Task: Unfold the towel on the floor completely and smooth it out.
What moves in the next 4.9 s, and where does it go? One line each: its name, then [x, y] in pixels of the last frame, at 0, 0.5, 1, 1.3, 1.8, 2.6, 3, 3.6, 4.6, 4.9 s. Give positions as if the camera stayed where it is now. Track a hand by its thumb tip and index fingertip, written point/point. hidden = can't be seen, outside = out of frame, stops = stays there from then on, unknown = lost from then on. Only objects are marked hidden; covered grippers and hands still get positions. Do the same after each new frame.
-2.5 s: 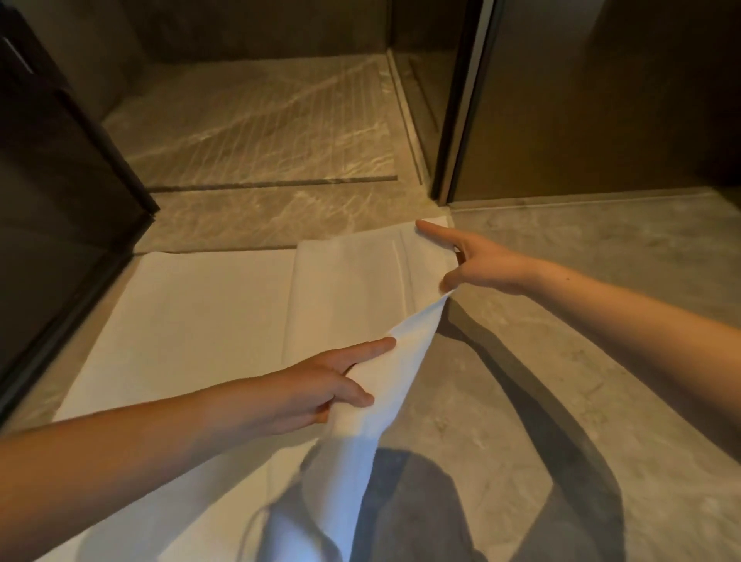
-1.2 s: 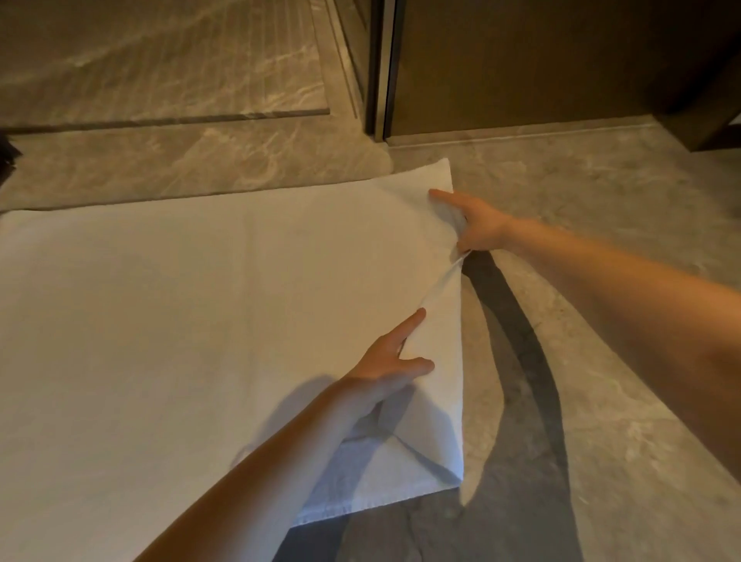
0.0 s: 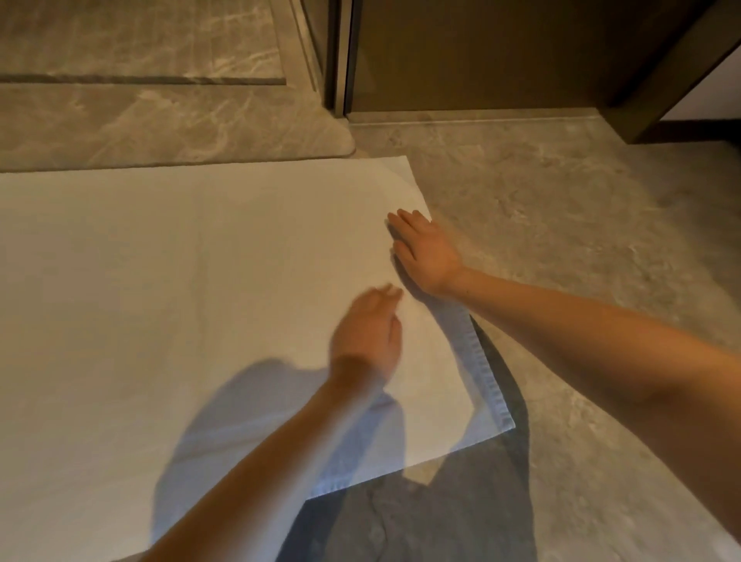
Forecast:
white towel: [185, 324] [195, 324] [177, 317] [185, 286] [173, 280] [183, 286] [187, 290] [178, 299] [176, 318] [174, 333]
left hand: [391, 316]/[396, 288] [327, 285]/[325, 248] [32, 251]/[35, 208] outside outside outside outside outside outside outside
right hand: [399, 240]/[394, 214] [384, 248]/[379, 218] [105, 190]/[93, 151] [2, 207]/[2, 174] outside [24, 235]/[39, 193] [47, 232]/[66, 191] [5, 238]/[28, 198] [70, 289]/[91, 247] outside/[24, 265]

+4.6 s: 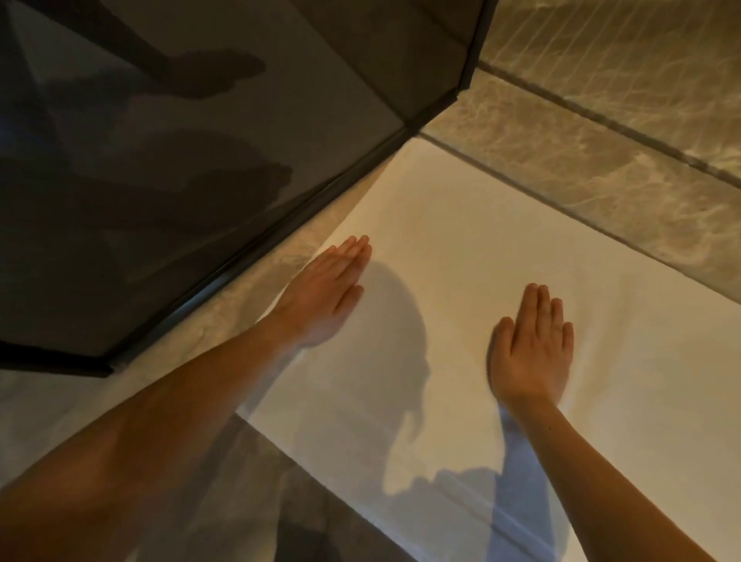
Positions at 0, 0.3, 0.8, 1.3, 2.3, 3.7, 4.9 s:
white towel: [573, 411] [571, 429] [565, 436] [560, 420] [534, 394] [523, 379] [527, 370]
left hand: [361, 284]/[367, 246] [357, 284]/[364, 246] [358, 286]/[362, 246] [336, 363]/[345, 316] [489, 383]/[511, 342] [510, 375]/[520, 336] [557, 309]/[565, 275]
right hand: [512, 322]/[536, 290] [468, 304]/[492, 277] [480, 391]/[505, 354] [449, 383]/[480, 350] [499, 411]/[525, 376] [632, 400]/[656, 370] [592, 274]/[609, 246]

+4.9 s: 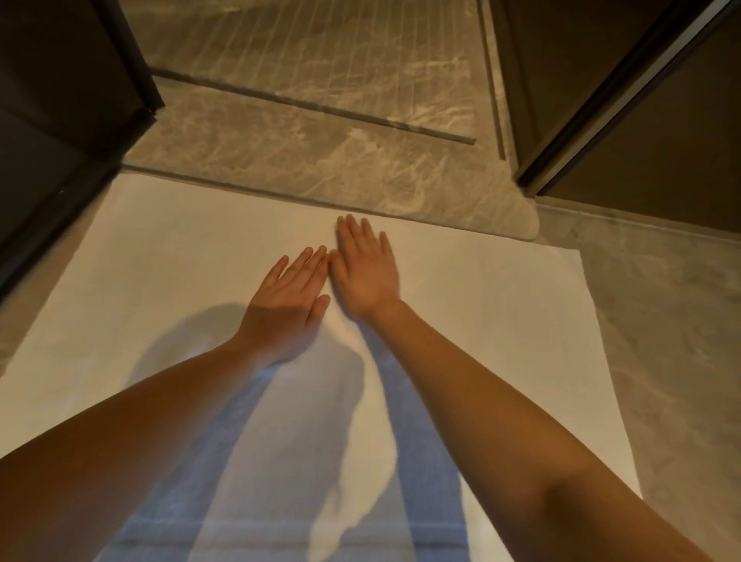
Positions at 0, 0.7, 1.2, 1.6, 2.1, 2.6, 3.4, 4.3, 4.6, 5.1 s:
white towel: [330, 359] [321, 363] [318, 364] [307, 360] [319, 355] [314, 360] [314, 360] [311, 357] [316, 350] [309, 364]
left hand: [321, 294]/[321, 260] [322, 296]/[323, 256] [333, 360]/[337, 319] [337, 362]/[339, 318] [396, 491]/[406, 438] [398, 491]/[411, 437] [435, 372]/[438, 330] [434, 312]/[429, 271] stops
right hand: [337, 251]/[345, 219] [423, 299]/[435, 268] [367, 345]/[374, 305] [513, 386]/[525, 350] [471, 458]/[483, 412] [526, 441]/[539, 401] [500, 350]/[505, 317] [474, 290]/[477, 260] [521, 279]/[527, 252] [566, 279]/[582, 258]

